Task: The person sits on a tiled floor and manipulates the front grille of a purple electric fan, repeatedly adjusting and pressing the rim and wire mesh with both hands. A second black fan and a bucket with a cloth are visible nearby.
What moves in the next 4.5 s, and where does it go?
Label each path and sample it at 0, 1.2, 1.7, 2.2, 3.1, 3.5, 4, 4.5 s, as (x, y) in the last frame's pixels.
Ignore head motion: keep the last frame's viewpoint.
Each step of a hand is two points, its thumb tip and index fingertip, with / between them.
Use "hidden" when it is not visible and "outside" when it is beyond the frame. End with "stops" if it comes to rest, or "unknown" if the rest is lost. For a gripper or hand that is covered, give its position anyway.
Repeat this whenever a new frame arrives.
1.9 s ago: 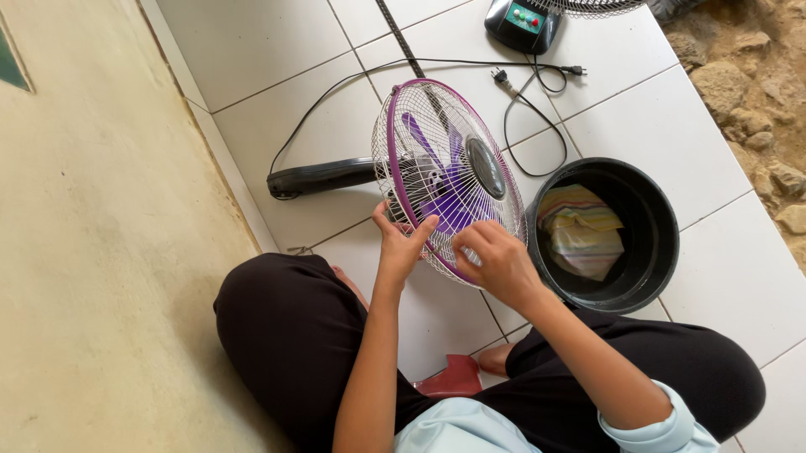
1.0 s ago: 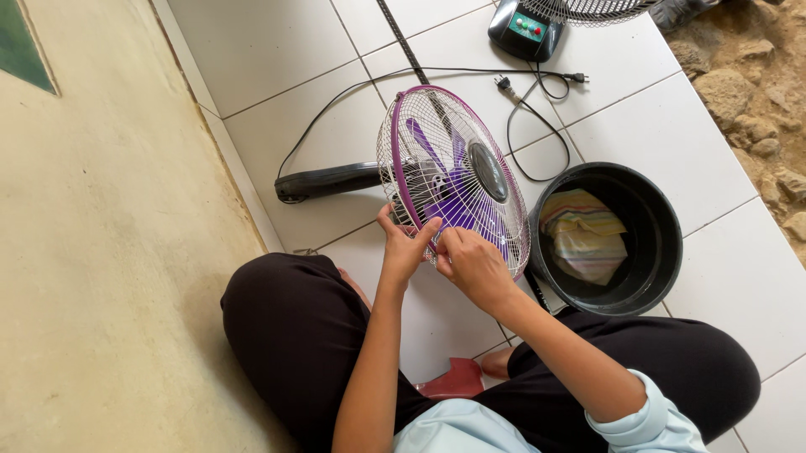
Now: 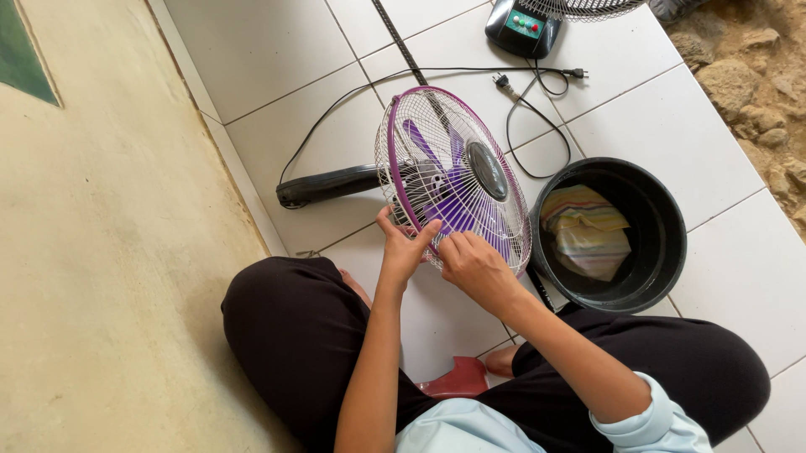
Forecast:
left hand: (434, 222)/(393, 208) (426, 249)/(428, 242) (429, 244)/(424, 240) (418, 239)/(421, 240) (427, 242)/(421, 234) (422, 247)/(416, 243) stops
right hand: (452, 260)/(455, 257) (440, 253)/(443, 244) (451, 240)/(452, 232) (427, 245)/(430, 237) (435, 235)/(438, 234) (430, 243)/(436, 242) (430, 244)/(435, 241) (436, 232)/(439, 229)

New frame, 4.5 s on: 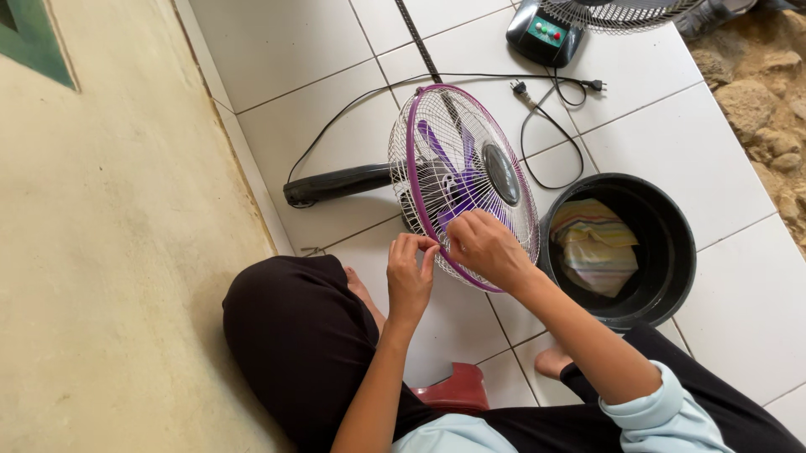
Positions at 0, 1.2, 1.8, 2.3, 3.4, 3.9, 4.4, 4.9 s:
right hand: (453, 237)/(456, 235) (443, 247)/(450, 245) (445, 247)/(452, 245) (444, 245)/(450, 243) (441, 246)/(446, 240) (439, 246)/(442, 242) (440, 241)/(442, 237) (439, 238)/(445, 230)

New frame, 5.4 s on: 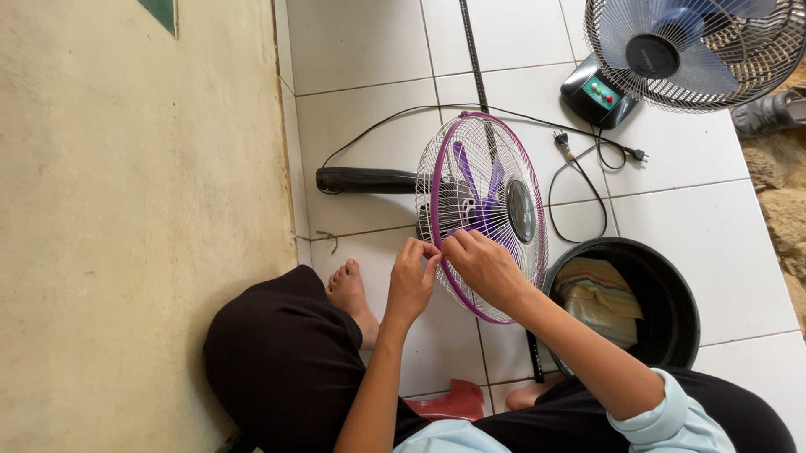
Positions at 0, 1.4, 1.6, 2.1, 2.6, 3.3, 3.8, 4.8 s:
purple electric fan: (479, 215) (483, 216) (483, 215) (485, 223) (466, 224) (466, 224) (466, 224) (452, 240)
short wire twist tie: (442, 252) (443, 252) (430, 252) (410, 249) (366, 233) (335, 247) stops
left hand: (440, 255)/(434, 254) (440, 262)/(436, 256) (422, 252)/(421, 251) (407, 253)/(407, 252) (361, 235)/(363, 234) (366, 245)/(363, 239) (390, 217)/(382, 207) (372, 225)/(357, 215)
right hand: (453, 256)/(455, 251) (455, 249)/(452, 245) (451, 256)/(448, 246) (443, 253)/(446, 244) (380, 243)/(368, 231) (363, 224)/(362, 215) (394, 239)/(387, 212) (498, 275)/(497, 260)

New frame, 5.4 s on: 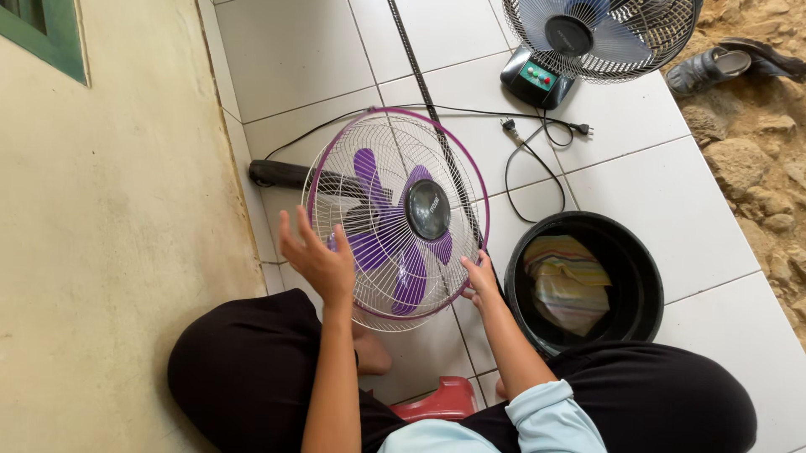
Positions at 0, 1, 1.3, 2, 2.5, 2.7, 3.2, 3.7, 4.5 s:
purple electric fan: (394, 219) (394, 197) (397, 190) (396, 204) stops
left hand: (336, 227)/(299, 209) (416, 271)/(425, 249) (403, 267)/(435, 242) (414, 276)/(420, 251) (417, 274)/(419, 250) stops
right hand: (461, 259)/(479, 251) (464, 251)/(456, 273) (464, 245)/(455, 266) (471, 256)/(476, 272) (446, 270)/(448, 267) (448, 269)/(450, 268) (452, 278)/(457, 273) stops

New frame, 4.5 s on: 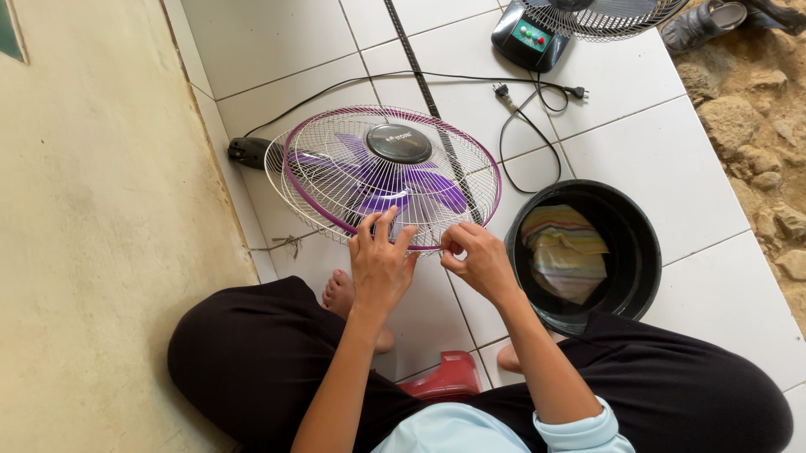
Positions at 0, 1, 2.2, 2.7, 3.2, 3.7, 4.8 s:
left hand: (415, 254)/(413, 228) (414, 255)/(412, 229) (415, 255)/(413, 230) (425, 257)/(413, 226) (421, 237)/(412, 230) stops

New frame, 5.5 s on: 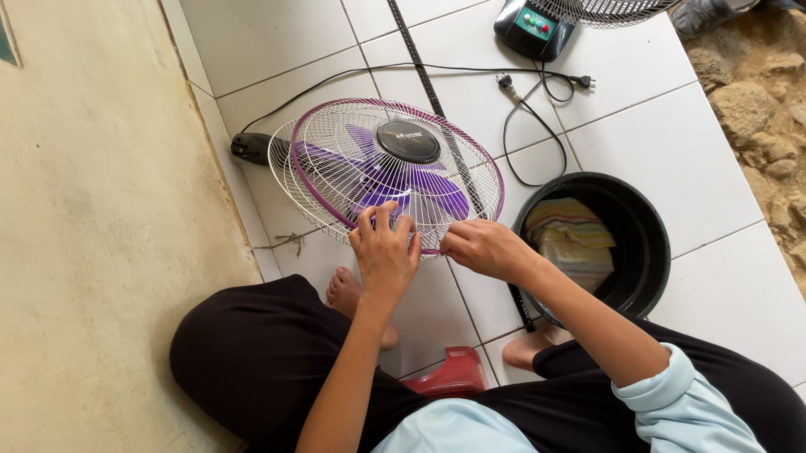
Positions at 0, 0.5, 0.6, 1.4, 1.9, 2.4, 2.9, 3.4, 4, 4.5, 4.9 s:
left hand: (416, 235)/(410, 227) (417, 236)/(411, 230) (416, 236)/(411, 230) (412, 236)/(408, 229) (420, 241)/(412, 225) (437, 257)/(431, 252) (434, 248)/(429, 251) (432, 247)/(425, 251) (430, 259)/(431, 252) (431, 251)/(428, 251) (432, 252)/(427, 252)

